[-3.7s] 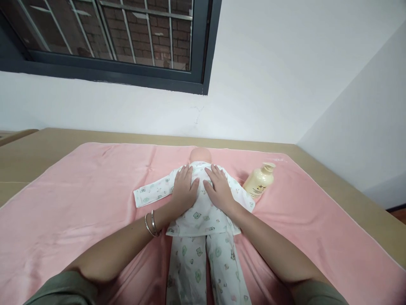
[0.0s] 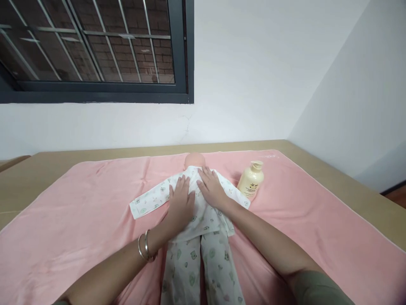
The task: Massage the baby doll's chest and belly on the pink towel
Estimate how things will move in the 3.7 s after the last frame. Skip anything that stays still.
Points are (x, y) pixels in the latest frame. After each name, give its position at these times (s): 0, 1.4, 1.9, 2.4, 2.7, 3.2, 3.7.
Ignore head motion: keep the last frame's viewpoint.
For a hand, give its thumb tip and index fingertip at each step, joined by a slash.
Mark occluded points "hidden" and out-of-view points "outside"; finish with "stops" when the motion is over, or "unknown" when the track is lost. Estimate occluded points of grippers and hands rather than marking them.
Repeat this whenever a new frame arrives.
left hand: (190, 188)/(189, 174) (188, 194)/(178, 178) (169, 179)/(175, 173) (169, 182)/(176, 175) (170, 182)/(176, 175) (171, 182)/(177, 175) (180, 184)/(181, 178)
right hand: (195, 186)/(195, 173) (192, 193)/(189, 177) (198, 229)/(195, 219) (196, 228)/(193, 229) (200, 226)/(197, 226) (193, 241)/(190, 241) (193, 241)/(197, 237)

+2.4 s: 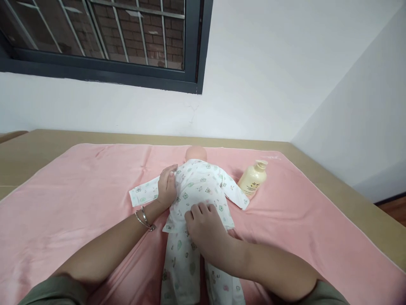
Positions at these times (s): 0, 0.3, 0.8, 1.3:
left hand: (171, 173)/(178, 166) (172, 173)/(178, 166) (173, 173)/(179, 166) (181, 175)/(183, 169)
right hand: (194, 220)/(192, 221) (199, 219)/(196, 219) (191, 232)/(187, 232) (191, 232)/(196, 229)

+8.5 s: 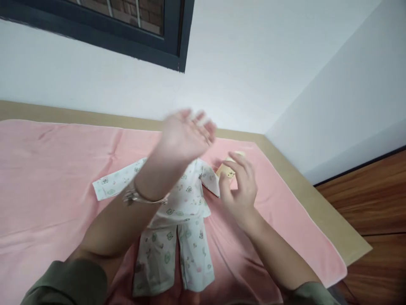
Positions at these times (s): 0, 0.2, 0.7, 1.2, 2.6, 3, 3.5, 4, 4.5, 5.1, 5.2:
baby doll in white patterned pajamas: (181, 200) (181, 200) (181, 200) (181, 200) (181, 200) (181, 200) (174, 198) (172, 196) (173, 198) stops
left hand: (200, 120)/(210, 122) (219, 140)/(227, 143) (185, 151)/(197, 155) (168, 144)/(189, 143) unknown
right hand: (221, 176)/(218, 162) (232, 163)/(232, 146) (211, 157)/(211, 144) (155, 197)/(162, 157) unknown

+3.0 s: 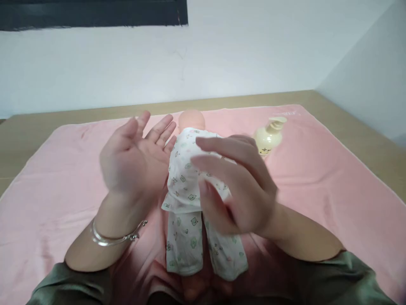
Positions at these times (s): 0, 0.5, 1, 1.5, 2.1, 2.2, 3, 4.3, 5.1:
left hand: (141, 116)/(154, 107) (175, 146)/(176, 139) (177, 148)/(170, 135) (178, 148)/(172, 134) (181, 140)/(182, 133) (181, 138)/(181, 130) (193, 152)/(193, 140) (185, 143)/(186, 135) (186, 143)/(186, 136)
right hand: (211, 174)/(190, 153) (188, 157)/(182, 142) (191, 146)/(189, 131) (198, 162)/(196, 142) (194, 145)/(195, 132) (193, 154)/(191, 138) (199, 142)/(199, 129) (196, 148)/(197, 134) (197, 147)/(196, 133)

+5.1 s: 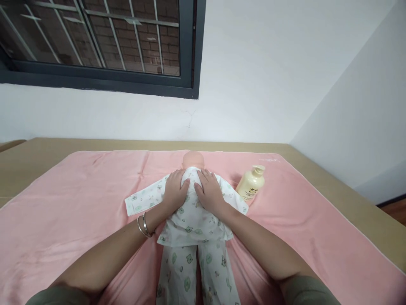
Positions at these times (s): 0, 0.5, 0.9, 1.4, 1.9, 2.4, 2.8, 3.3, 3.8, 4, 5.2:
right hand: (196, 183)/(197, 171) (196, 183)/(196, 171) (195, 183)/(201, 168) (194, 193)/(194, 179) (193, 190)/(193, 177) (194, 189)/(195, 178) (193, 193)/(194, 181) (196, 186)/(194, 185) (196, 183)/(198, 171) (196, 183)/(197, 171) (201, 181)/(199, 172)

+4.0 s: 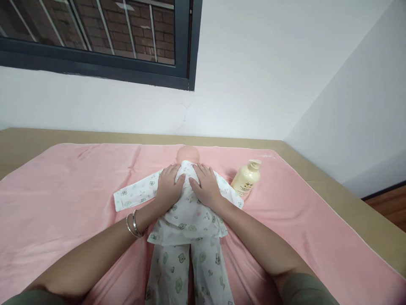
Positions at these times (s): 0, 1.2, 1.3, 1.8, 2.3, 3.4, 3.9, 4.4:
left hand: (183, 174)/(183, 166) (181, 180)/(184, 172) (184, 182)/(186, 173) (182, 178)/(180, 170) (182, 183)/(179, 171) (182, 173)/(184, 167) (182, 174)/(184, 166) (172, 173)/(174, 161)
right hand: (191, 177)/(192, 165) (196, 175)/(194, 166) (196, 172)/(196, 164) (193, 172)/(194, 164) (191, 173)/(192, 163) (191, 179)/(191, 166) (192, 180)/(190, 168) (186, 186)/(186, 167)

